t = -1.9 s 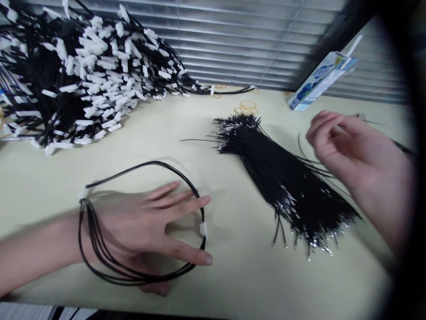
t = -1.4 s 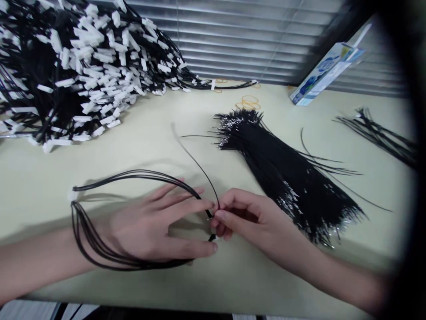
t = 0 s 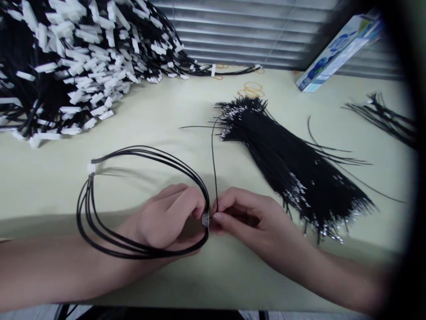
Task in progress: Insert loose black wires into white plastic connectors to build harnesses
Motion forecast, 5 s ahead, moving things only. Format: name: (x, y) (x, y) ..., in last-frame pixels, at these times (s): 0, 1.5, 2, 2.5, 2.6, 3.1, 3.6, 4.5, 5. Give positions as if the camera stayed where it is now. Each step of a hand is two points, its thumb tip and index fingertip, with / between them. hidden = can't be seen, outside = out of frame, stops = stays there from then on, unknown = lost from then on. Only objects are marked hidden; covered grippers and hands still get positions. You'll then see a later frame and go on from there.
black wire harness with white connectors: (142, 203) (139, 196) (150, 184) (152, 184) (152, 189) (152, 189) (152, 190) (152, 191) (153, 196)
thin black wire: (214, 156) (190, 146) (202, 142) (212, 145) (209, 146) (193, 150) (120, 209) (235, 74) (187, 153)
left hand: (194, 221)/(194, 221) (196, 231)/(198, 217) (214, 219)/(209, 197) (207, 221)/(204, 204) (204, 223)/(202, 208) (206, 222)/(202, 208) (202, 220)/(202, 208) (208, 218)/(207, 204) (206, 223)/(229, 190)
right hand: (214, 215)/(217, 220) (213, 213)/(210, 217) (223, 201)/(220, 207) (222, 200)/(221, 199) (222, 203)/(221, 203) (223, 207)/(221, 209) (223, 208)/(220, 210) (225, 192)/(228, 196) (239, 183)/(234, 189)

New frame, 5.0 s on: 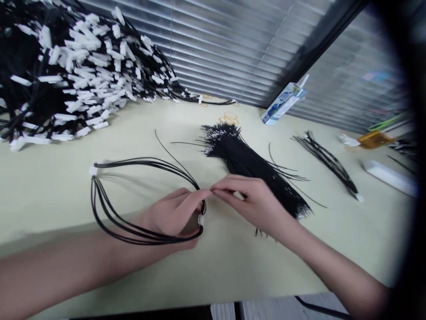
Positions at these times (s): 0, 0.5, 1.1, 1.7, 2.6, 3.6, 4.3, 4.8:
thin black wire: (180, 164) (196, 161) stops
thin black wire: hidden hidden (222, 164) (240, 159) (245, 162) (237, 158) (213, 156) (199, 154)
left hand: (194, 225)/(213, 196) (193, 227)/(211, 200) (194, 226)/(208, 204) (192, 221)/(208, 197) (192, 221)/(209, 198) (193, 221)/(207, 196) (196, 224)/(212, 206) (196, 226)/(211, 204)
right hand: (220, 190)/(217, 196) (252, 191)/(262, 197) (214, 206)/(213, 209) (220, 208)/(218, 208) (211, 212)/(213, 213) (206, 217)/(207, 219) (247, 185)/(256, 189) (253, 196)/(263, 200)

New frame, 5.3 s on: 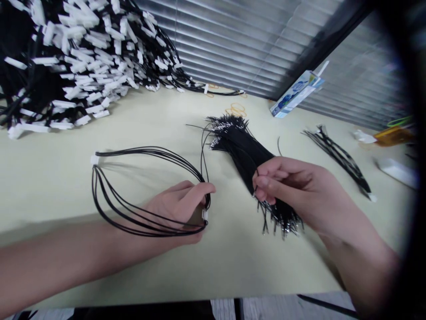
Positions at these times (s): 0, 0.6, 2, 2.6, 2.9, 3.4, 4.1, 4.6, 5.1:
thin black wire: (243, 151) (226, 157) (230, 159) (229, 157) (231, 158) (215, 153) stops
left hand: (199, 221)/(216, 195) (198, 219)/(215, 189) (197, 217)/(216, 193) (199, 218)/(216, 195) (200, 215)/(219, 210) (198, 214)/(214, 204) (199, 218)/(215, 203) (198, 215)/(214, 202) (197, 212)/(215, 202)
right hand: (253, 183)/(253, 185) (215, 207)/(219, 212) (209, 210)/(217, 215) (208, 211)/(215, 217) (234, 169)/(227, 171) unknown

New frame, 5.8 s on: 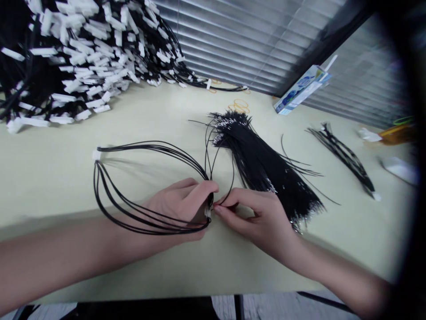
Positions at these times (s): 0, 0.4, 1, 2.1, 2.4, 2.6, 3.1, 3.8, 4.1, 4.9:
thin black wire: hidden hidden hidden (224, 163) (230, 159) (231, 159) (230, 158) (232, 159) (232, 159) (226, 157)
left hand: (201, 212)/(216, 195) (202, 212)/(216, 195) (204, 212)/(219, 206) (200, 212)/(214, 200) (198, 212)/(216, 201) (199, 211)/(217, 200) (201, 212)/(216, 201) (202, 212)/(216, 202) (201, 211)/(216, 205) (203, 212)/(219, 203)
right hand: (218, 209)/(222, 217) (216, 209)/(222, 218) (246, 173)/(247, 178) (219, 215)/(223, 216) (218, 209)/(219, 211) (218, 208)/(221, 211) (217, 209)/(221, 210) (215, 210)/(219, 216) (214, 210)/(217, 217) (250, 198)/(255, 206)

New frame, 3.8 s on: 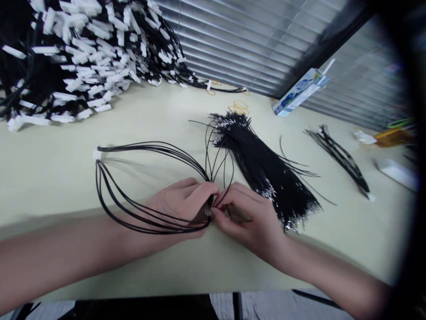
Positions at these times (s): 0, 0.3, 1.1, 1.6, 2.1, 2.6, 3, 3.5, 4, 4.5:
right hand: (216, 209)/(219, 215) (215, 209)/(218, 216) (249, 198)/(255, 206) (227, 196)/(218, 187) (219, 208)/(223, 212) (218, 210)/(222, 212) (219, 211)/(221, 212) (219, 212)/(219, 215) (213, 214)/(215, 215) (224, 201)/(231, 205)

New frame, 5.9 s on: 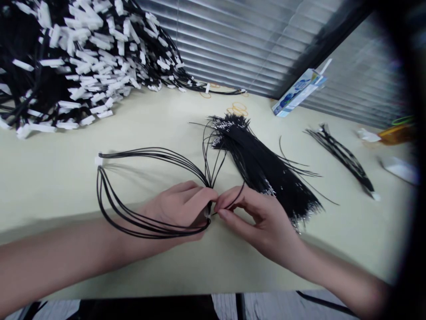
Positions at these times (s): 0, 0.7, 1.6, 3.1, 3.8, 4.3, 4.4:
thin black wire: hidden hidden hidden (226, 152) (230, 162) stops
left hand: (200, 211)/(213, 206) (200, 212)/(213, 206) (202, 213)/(213, 206) (200, 212)/(224, 192) (203, 212)/(216, 209) stops
right hand: (223, 213)/(224, 214) (219, 215)/(224, 217) (214, 219)/(216, 218) (241, 187)/(257, 200) (219, 207)/(224, 211) (221, 216)/(222, 216) (221, 215)/(222, 215)

